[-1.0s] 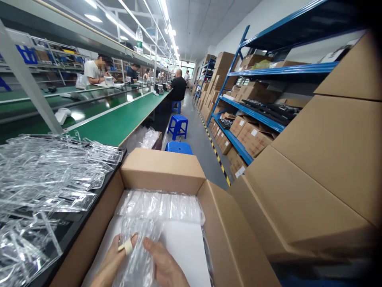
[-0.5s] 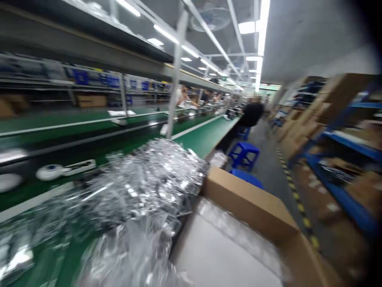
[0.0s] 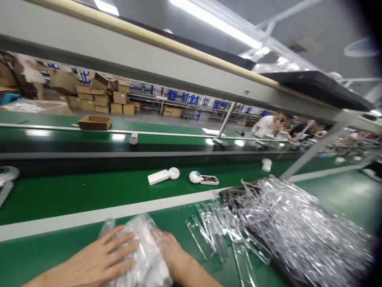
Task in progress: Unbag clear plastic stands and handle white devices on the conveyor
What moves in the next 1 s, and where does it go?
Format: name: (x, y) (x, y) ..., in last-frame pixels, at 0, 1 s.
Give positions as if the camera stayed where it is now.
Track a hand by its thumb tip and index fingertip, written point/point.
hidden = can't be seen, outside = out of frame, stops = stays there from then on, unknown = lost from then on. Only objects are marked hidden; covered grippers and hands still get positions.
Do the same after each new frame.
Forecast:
bundle of bagged clear plastic stands: (141, 255) (129, 255)
left hand: (113, 264)/(135, 258) (92, 274)/(123, 276)

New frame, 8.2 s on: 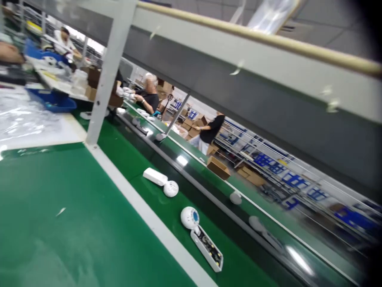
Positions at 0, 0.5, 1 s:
white handheld fan with exposed circuit board: (201, 238) (201, 238) (179, 210)

